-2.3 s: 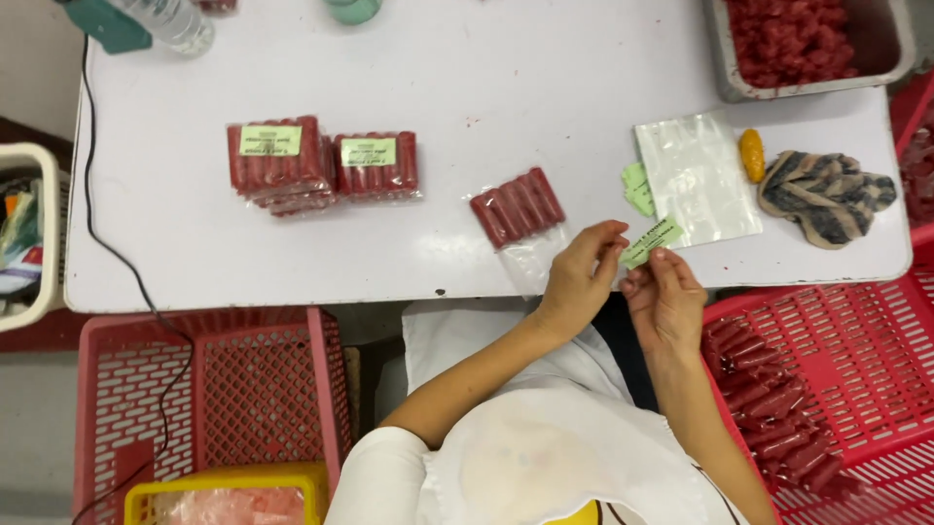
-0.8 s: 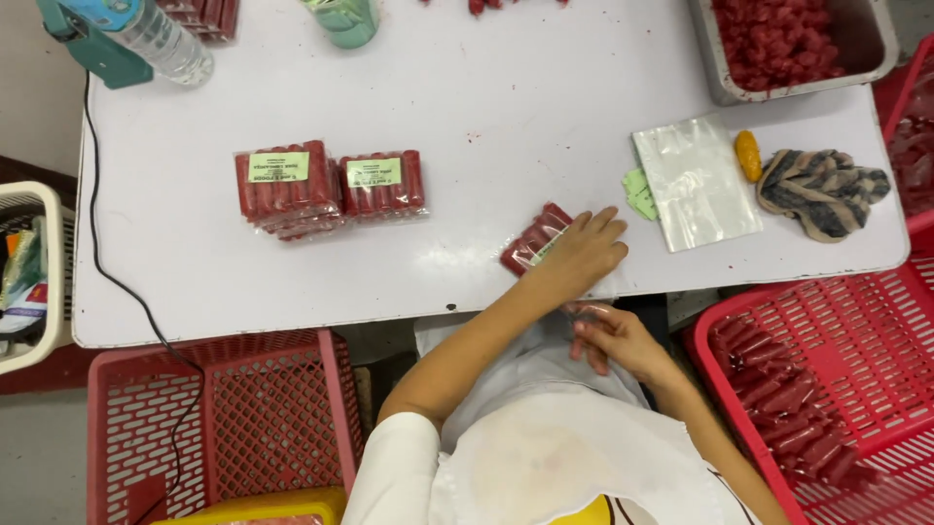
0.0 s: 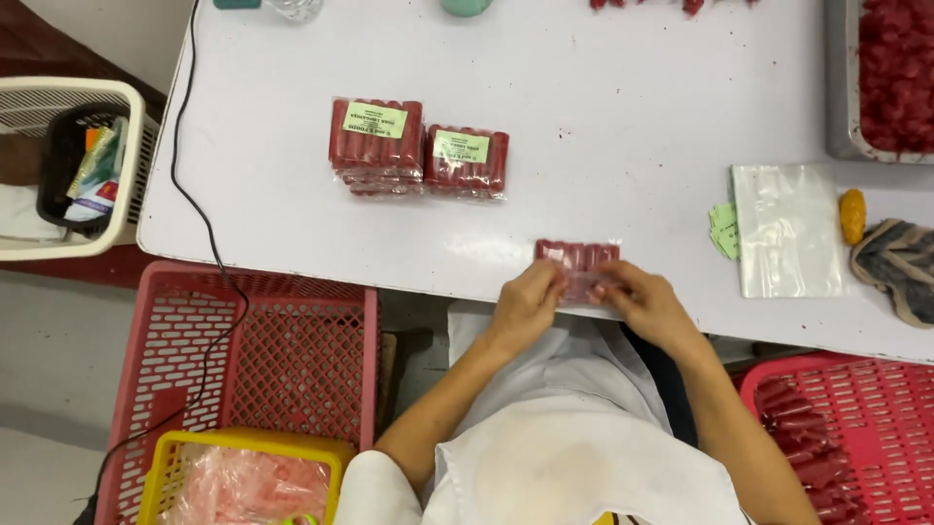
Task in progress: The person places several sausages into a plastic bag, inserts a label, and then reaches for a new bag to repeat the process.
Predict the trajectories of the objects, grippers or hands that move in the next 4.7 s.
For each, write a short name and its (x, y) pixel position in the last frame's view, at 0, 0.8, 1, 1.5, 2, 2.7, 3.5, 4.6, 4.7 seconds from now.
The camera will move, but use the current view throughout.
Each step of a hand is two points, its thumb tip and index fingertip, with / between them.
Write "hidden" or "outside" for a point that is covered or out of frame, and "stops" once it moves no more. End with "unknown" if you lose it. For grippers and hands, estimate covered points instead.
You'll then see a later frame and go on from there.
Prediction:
clear bag of red sausages: (578, 268) (571, 237) (550, 208) (468, 143) (469, 154) stops
green paper label: hidden (571, 236) (547, 196) (464, 134) (463, 142) stops
clear plastic bag: hidden hidden hidden hidden hidden (832, 235) (633, 231) (601, 233) (602, 232)
bunch of red sausages: hidden hidden hidden hidden hidden hidden (891, 427) (905, 504) (868, 486)
left hand: (566, 279)/(565, 282) (545, 236)/(530, 204) (487, 217)/(476, 195) (476, 217)/(469, 191) (775, 328)/(770, 324) (818, 309)/(810, 295) (645, 267)/(653, 275) (631, 261)/(634, 262) (634, 262)/(636, 262)
right hand: (605, 284)/(597, 268) (579, 256)/(603, 211) (573, 206)/(594, 161) (489, 147)/(511, 116) (792, 371)/(791, 355) (796, 433)/(798, 424) (880, 431)/(888, 421) outside/(933, 495) (852, 481)/(854, 471)

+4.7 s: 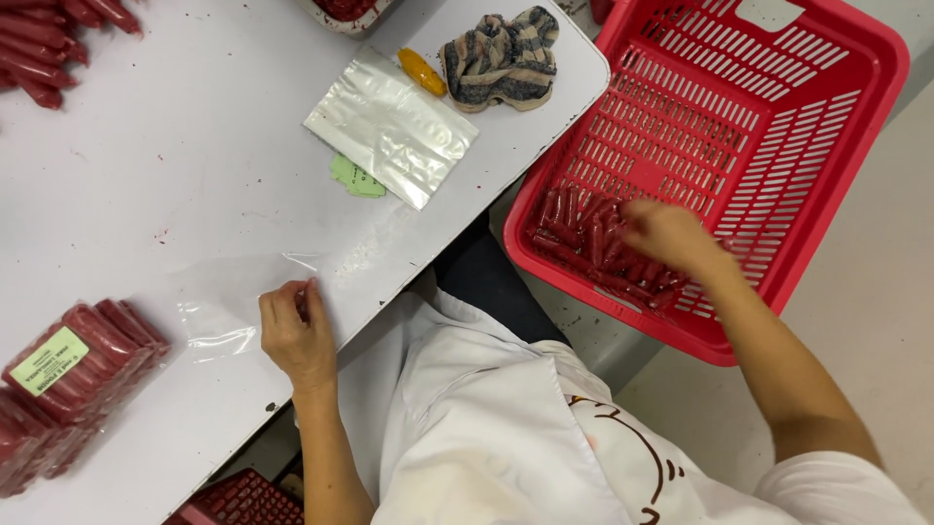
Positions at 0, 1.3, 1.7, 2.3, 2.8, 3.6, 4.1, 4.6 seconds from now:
clear plastic bag: (241, 303) (234, 285) (249, 274) (294, 276) (309, 269) (313, 288) (336, 280) (331, 279)
bunch of red sausages: (639, 229) (307, 278) (288, 276) (294, 282) (304, 274) (301, 291) (311, 281) (307, 283)
left hand: (306, 284)/(300, 288) (270, 274)/(272, 262) (307, 284)/(303, 279) (349, 277)/(344, 266) (280, 297)/(278, 280) (275, 289)/(265, 296) (277, 287)/(266, 295) (266, 299)/(263, 293)
right hand: (628, 236)/(626, 226) (315, 288)/(303, 252) (318, 298)/(316, 265) (354, 285)/(328, 266) (318, 278)/(292, 250) (334, 321)/(301, 304) (567, 204)/(567, 197) (555, 214)/(558, 193)

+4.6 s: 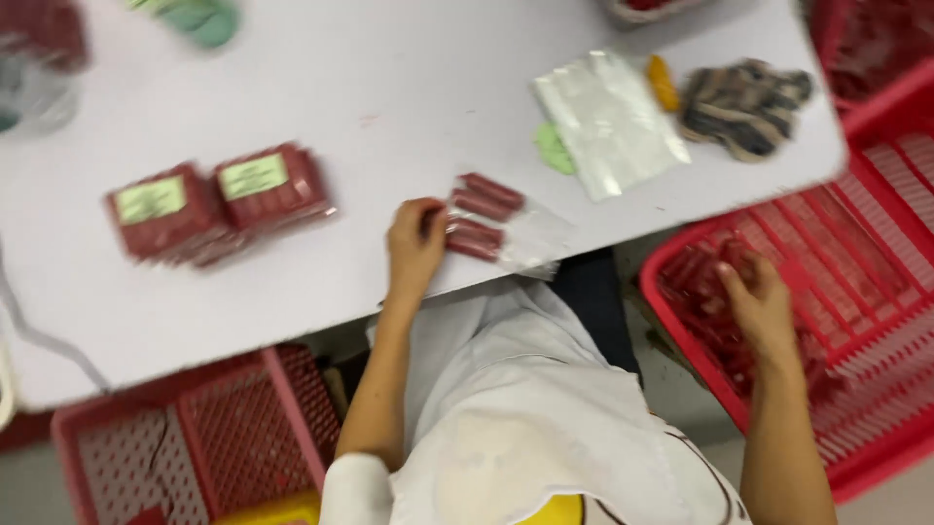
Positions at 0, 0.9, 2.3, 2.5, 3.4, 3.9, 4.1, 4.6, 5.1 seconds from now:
clear plastic bag: (499, 225) (474, 208) (489, 212) (484, 208) (473, 208) stops
bunch of red sausages: (480, 217) (470, 206) (484, 200) (478, 196) (468, 203) stops
red sausage: (736, 260) (474, 209) (484, 200) (478, 196) (468, 203) stops
green paper label: hidden hidden hidden hidden (553, 149) (561, 162) (561, 166) (560, 169) (560, 213)
left hand: (442, 214)/(441, 208) (448, 222)/(431, 193) (484, 268)/(480, 233) (462, 278)/(471, 261) (545, 219)/(548, 205) (555, 181)/(557, 147) (556, 189)/(560, 154) (549, 188)/(552, 154) (542, 219)/(540, 182)
right hand: (717, 268)/(726, 251) (481, 239)/(481, 236) (511, 262)/(527, 212) (471, 238)/(471, 199) (569, 175)/(570, 170) (572, 175)/(572, 171) (570, 178)/(572, 174) (569, 173)/(570, 171) (564, 216)/(564, 216)

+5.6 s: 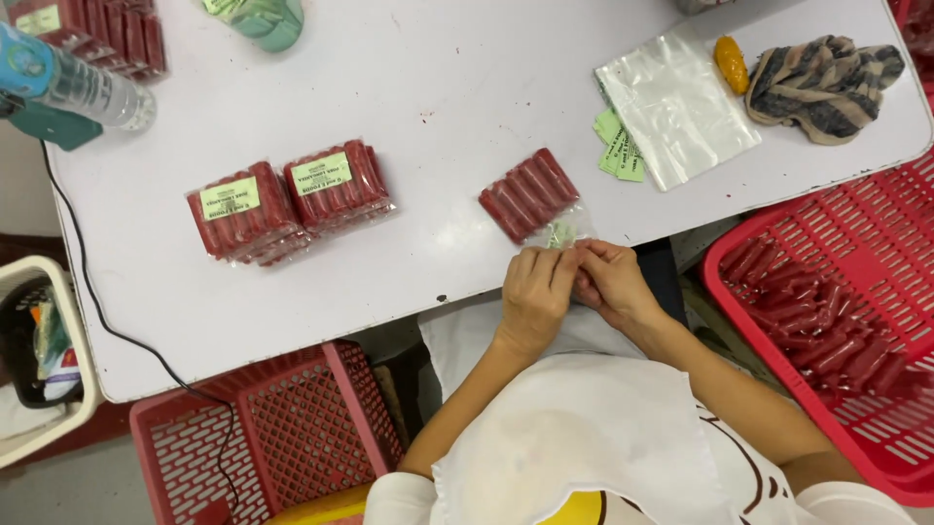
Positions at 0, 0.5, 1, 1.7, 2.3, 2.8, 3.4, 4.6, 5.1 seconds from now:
clear plastic bag: (536, 204) (541, 208) (553, 222) (551, 220) (549, 227) (557, 222) (562, 246) (520, 218) (500, 203)
bunch of red sausages: (528, 195) (533, 201) (546, 219) (541, 218) (539, 224) (549, 220) (559, 254) hidden (500, 203)
red sausage: (528, 195) (533, 201) (546, 219) (538, 218) (536, 224) (546, 220) (559, 254) hidden (502, 206)
green paper label: (559, 235) (563, 223) (558, 214) (562, 211) (547, 219) (553, 217) (556, 250) hidden (490, 211)
left hand: (572, 257)/(572, 253) (584, 266)/(588, 259) (540, 252)/(531, 221) (622, 285)/(628, 262) (594, 286)/(600, 265) (541, 239)/(547, 233) (566, 185)/(559, 186) (507, 207)/(487, 189) (476, 223)/(440, 188)
right hand: (570, 253)/(567, 257) (570, 238)/(566, 240) (566, 220)/(572, 226) (575, 221)/(581, 207) (583, 217)/(568, 216) (618, 250)/(600, 230) (650, 252)/(683, 200) (516, 237)/(505, 222) (514, 225)/(523, 168)

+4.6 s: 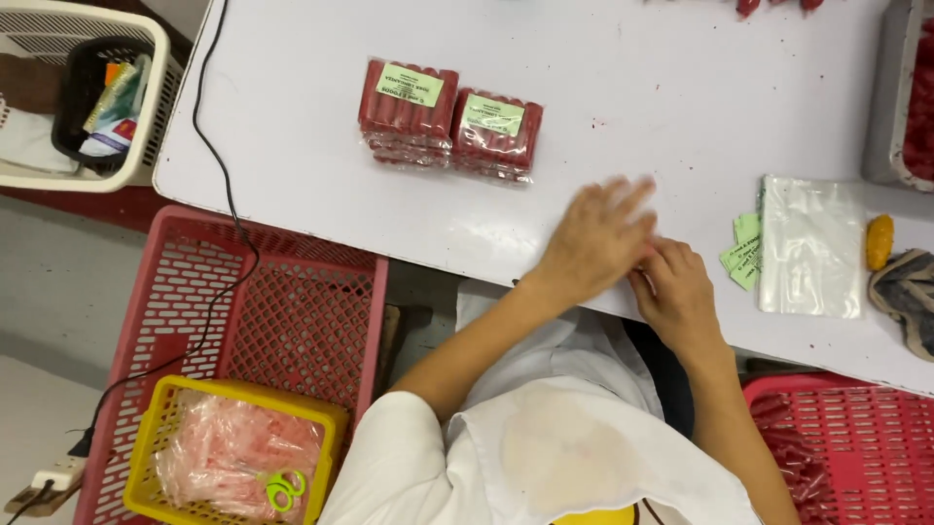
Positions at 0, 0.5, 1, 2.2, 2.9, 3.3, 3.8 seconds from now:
clear plastic bag: (642, 254) (625, 231) (505, 122) (536, 140) stops
bunch of red sausages: hidden (625, 231) (505, 122) (536, 140) stops
red sausage: hidden (625, 235) (506, 125) (537, 143) stops
green paper label: hidden (619, 232) (501, 107) (527, 123) stops
clear plastic bag: hidden hidden hidden (831, 254) (795, 308) (727, 212) (706, 231)
left hand: (645, 238)/(642, 212) (602, 235)/(588, 186) (436, 102)/(408, 63) (809, 312)/(810, 312) (826, 312)/(832, 308) (729, 259)/(741, 259) (695, 274)/(714, 271)
right hand: (629, 267)/(634, 249) (628, 256)/(669, 213) (533, 140)/(554, 100) (778, 456)/(779, 448) (803, 415)/(802, 403) (769, 430)/(782, 422) (772, 435)/(783, 419)

